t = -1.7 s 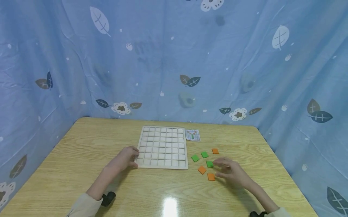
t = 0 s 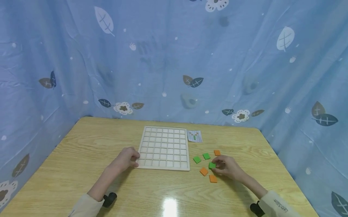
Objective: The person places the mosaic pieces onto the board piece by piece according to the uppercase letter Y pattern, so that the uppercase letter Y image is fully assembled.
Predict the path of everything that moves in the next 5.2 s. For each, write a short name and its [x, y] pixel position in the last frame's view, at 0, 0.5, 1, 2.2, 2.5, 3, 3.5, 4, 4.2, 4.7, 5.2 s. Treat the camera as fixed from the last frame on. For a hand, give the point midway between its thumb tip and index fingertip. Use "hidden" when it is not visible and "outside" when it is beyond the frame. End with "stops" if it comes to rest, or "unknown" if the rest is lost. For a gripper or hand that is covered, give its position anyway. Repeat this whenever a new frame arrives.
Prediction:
green square mosaic tile: [212, 165] [194, 160] [176, 154] [164, 156] stops
right hand: [213, 168] [195, 162] [177, 156] [165, 158] [164, 158] [163, 158] [163, 158] [191, 148] [204, 150] [214, 156] [209, 154]

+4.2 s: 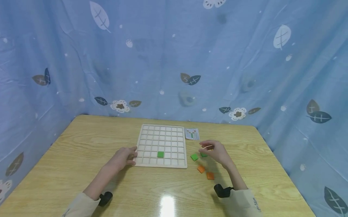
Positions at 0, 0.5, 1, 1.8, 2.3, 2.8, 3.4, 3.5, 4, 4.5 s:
green square mosaic tile: [204, 155] [204, 155] [204, 155] [204, 153] [203, 152] [203, 150] [196, 146] [194, 145] [184, 143] [172, 144]
right hand: [201, 148] [211, 153] [206, 152] [205, 154] [205, 153] [205, 152] [198, 148] [196, 147] [186, 145] [173, 146]

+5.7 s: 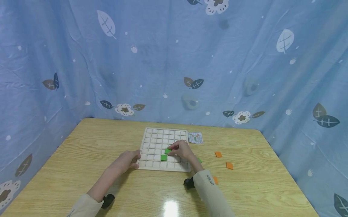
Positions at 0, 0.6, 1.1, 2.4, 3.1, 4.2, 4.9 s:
right hand: [168, 152] [167, 152] [165, 152] [167, 152] [196, 155] [201, 160] [200, 161]

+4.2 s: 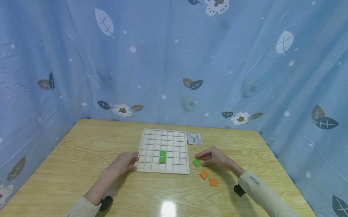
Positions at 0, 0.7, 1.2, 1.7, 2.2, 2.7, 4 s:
green square mosaic tile: [197, 163] [197, 162] [194, 149] [185, 142] [173, 144] [168, 147] [164, 147]
right hand: [200, 162] [199, 163] [195, 151] [186, 144] [175, 146] [170, 148] [166, 148]

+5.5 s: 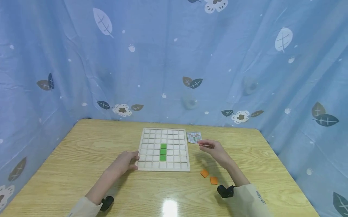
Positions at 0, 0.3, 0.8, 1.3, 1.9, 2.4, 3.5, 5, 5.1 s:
orange square mosaic tile: [214, 180] [214, 180] [214, 180] [215, 179] [209, 161] [193, 148] [173, 140] [170, 141] [170, 141]
right hand: [200, 146] [209, 165] [214, 181] [218, 182] [211, 163] [196, 150] [175, 141] stops

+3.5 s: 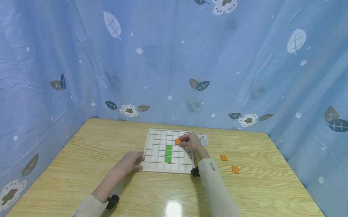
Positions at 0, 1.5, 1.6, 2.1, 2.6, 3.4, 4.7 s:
orange square mosaic tile: [235, 169] [235, 169] [235, 169] [235, 169] [235, 169] [236, 170] [216, 147]
right hand: [180, 143] [177, 143] [179, 142] [200, 138] [227, 154] [236, 172] [218, 149]

